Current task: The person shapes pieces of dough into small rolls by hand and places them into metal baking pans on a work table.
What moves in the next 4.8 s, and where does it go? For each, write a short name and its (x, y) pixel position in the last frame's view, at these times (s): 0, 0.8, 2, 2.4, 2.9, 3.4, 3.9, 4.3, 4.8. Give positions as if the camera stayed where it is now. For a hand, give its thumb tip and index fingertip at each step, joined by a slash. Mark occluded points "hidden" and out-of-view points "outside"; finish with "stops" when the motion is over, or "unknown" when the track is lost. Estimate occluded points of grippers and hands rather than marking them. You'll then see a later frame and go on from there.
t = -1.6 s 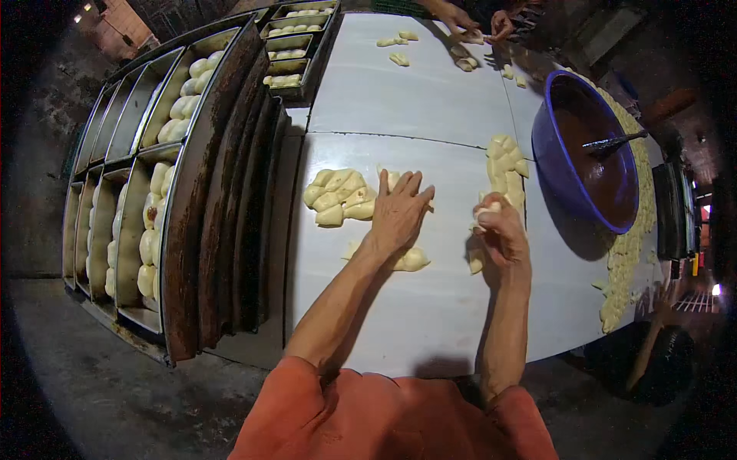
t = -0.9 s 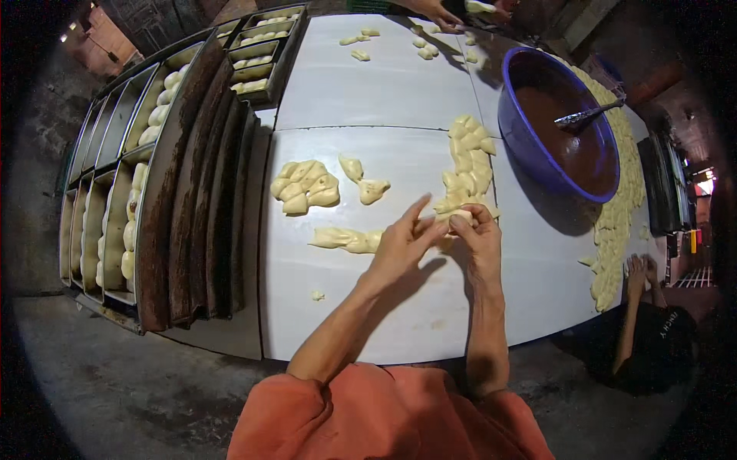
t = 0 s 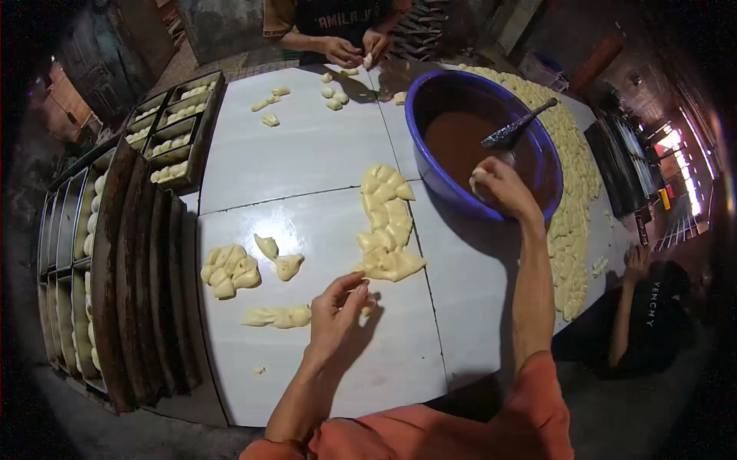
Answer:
pale dough piece: (477, 179) (467, 200) (308, 331) (308, 336) (312, 352) (318, 354) stops
pale dough piece: (299, 315) (299, 315) (299, 315) (299, 315) (299, 315) (289, 312) (373, 344) (358, 333) (426, 263)
left hand: (364, 291)/(363, 277) (395, 281)/(398, 270) (295, 311)/(308, 309) (299, 330)/(309, 320) (305, 340)/(319, 338) (295, 336)/(288, 319) (301, 314)/(301, 297) (355, 343)/(349, 317) (439, 328)/(415, 277)
right hand: (477, 172)/(477, 174) (471, 168)/(466, 172) (307, 322)/(306, 315) (308, 335)/(307, 325) (317, 355)/(315, 343) (306, 321)/(294, 305) (373, 340)/(363, 332) (364, 330)/(363, 315) (427, 306)/(424, 293)

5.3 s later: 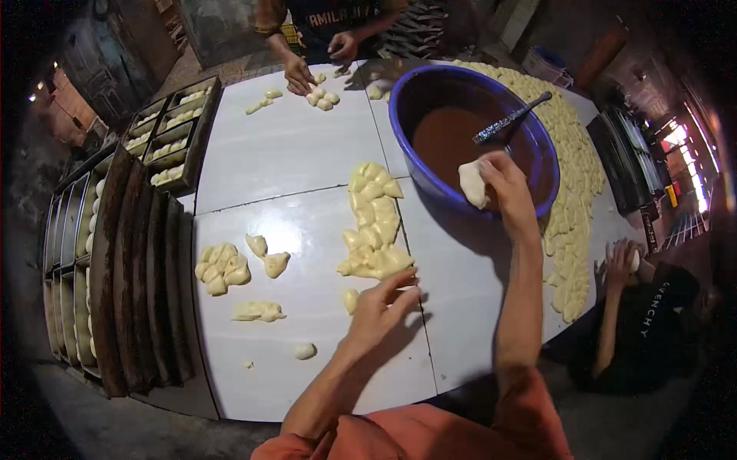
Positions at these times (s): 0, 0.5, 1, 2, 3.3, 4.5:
pale dough piece: (473, 183) (451, 194) (426, 207) (289, 316) (298, 338) (291, 353)
left hand: (417, 293)/(413, 267) (391, 296)/(389, 284) (398, 252)/(408, 242) (276, 294)/(288, 291) (310, 355)/(289, 319) (277, 316)/(270, 298)
right hand: (486, 162)/(480, 162) (445, 189)/(446, 190) (432, 173)/(427, 178) (292, 298)/(293, 295) (310, 331)/(309, 324) (275, 308)/(278, 306)

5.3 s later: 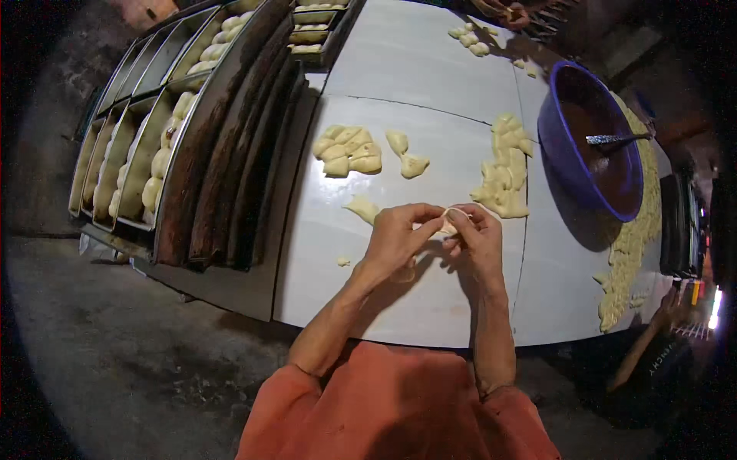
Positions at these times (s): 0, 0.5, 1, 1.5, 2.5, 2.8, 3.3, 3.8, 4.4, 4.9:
pale dough piece: (449, 223) (522, 230) (594, 169) (564, 177) (481, 199) (456, 191) (447, 223) (450, 233) (437, 259) (419, 274)
left hand: (445, 228)/(440, 205) (543, 253)/(531, 189) (518, 237)/(515, 207) (501, 229)/(497, 212) (464, 192)/(464, 190) (450, 196)/(447, 192) (441, 198)/(443, 201) (440, 223)/(448, 216) (425, 249)/(421, 233) (409, 285)/(409, 250)
right hand: (451, 218)/(449, 209) (533, 223)/(525, 205) (603, 160)/(599, 158) (560, 166)/(557, 169) (486, 215)/(484, 185) (458, 203)/(460, 192) (449, 215)/(444, 208) (449, 226)/(455, 218) (441, 268)/(444, 249) (421, 286)/(421, 270)

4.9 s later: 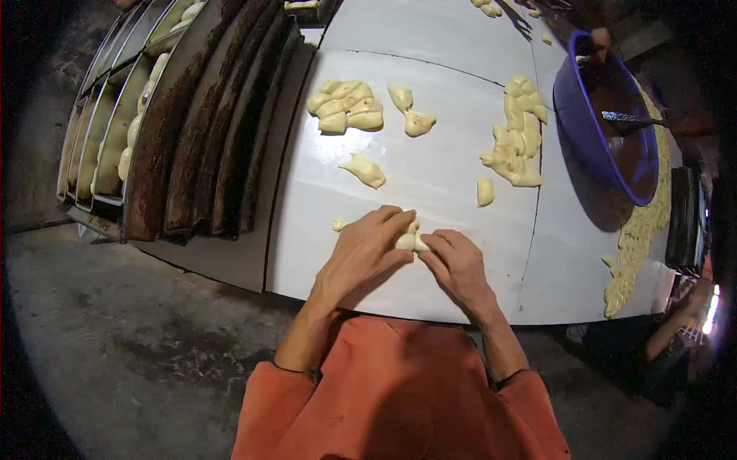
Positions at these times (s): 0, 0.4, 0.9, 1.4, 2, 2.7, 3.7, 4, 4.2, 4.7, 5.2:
pale dough piece: (365, 170) (373, 170) (376, 201) (363, 218) (426, 212) (595, 143) (569, 155) (499, 163) (487, 163) (461, 172) (458, 165)
left hand: (412, 255)/(412, 216) (375, 171)/(363, 161) (327, 209)/(299, 171) (350, 234)/(348, 211) (408, 223)/(373, 179) (506, 239)/(501, 184) (543, 154)/(548, 162) (459, 148)/(463, 152) (447, 150)/(452, 150) (446, 171)/(447, 162) (452, 159)/(452, 151)
right hand: (425, 256)/(425, 238) (435, 214)/(437, 200) (373, 204)/(374, 190) (356, 214)/(355, 200) (425, 209)/(429, 195) (606, 141)/(604, 131) (579, 132)/(571, 128) (497, 182)/(502, 148) (477, 188)/(488, 144) (445, 197)/(466, 148) (460, 172)/(461, 159)

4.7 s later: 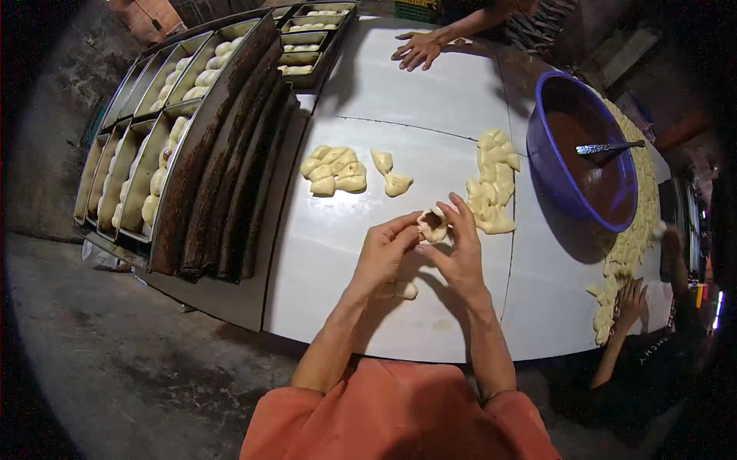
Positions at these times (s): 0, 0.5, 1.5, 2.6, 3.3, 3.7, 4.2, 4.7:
pale dough piece: (433, 225) (430, 220) (437, 244) (397, 292) (402, 284) stops
pale dough piece: (397, 185) (397, 185) (397, 185) (397, 185) (418, 202) (469, 239) (498, 241) (578, 176)
left hand: (420, 226)/(424, 217) (425, 215)/(427, 207) (425, 235)/(433, 226) (396, 302)/(392, 277) (396, 193)/(402, 169) (457, 254)/(451, 210) (499, 243)/(478, 188) (499, 256)/(498, 238)
right hand: (421, 248)/(438, 203) (433, 225)/(435, 214) (433, 233)/(442, 222) (403, 304)/(404, 279) (425, 195)/(416, 194) (478, 239)/(472, 225) (488, 247)/(497, 229) (590, 165)/(585, 165)

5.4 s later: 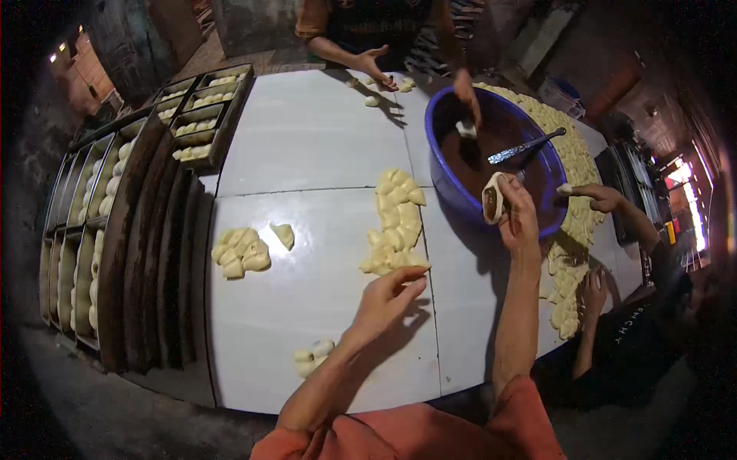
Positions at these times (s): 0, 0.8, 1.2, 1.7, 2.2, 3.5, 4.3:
pale dough piece: (495, 199) (340, 284) (332, 301) (350, 309) (352, 339) (343, 354) hidden
pale dough piece: (283, 236) (283, 236) (283, 236) (283, 236) (283, 236) (297, 281) (354, 292)
left hand: (420, 281)/(419, 273) (334, 286)/(333, 276) (323, 283)/(331, 278) (341, 308)/(350, 295) (340, 344)/(329, 317) (297, 280)/(306, 280) (347, 281)/(332, 243)
right hand: (502, 178)/(497, 179) (342, 296)/(343, 276) (341, 309)/(334, 290) (350, 301)/(354, 295) (360, 345)/(358, 329) (294, 287)/(297, 244) (352, 296)/(354, 281)

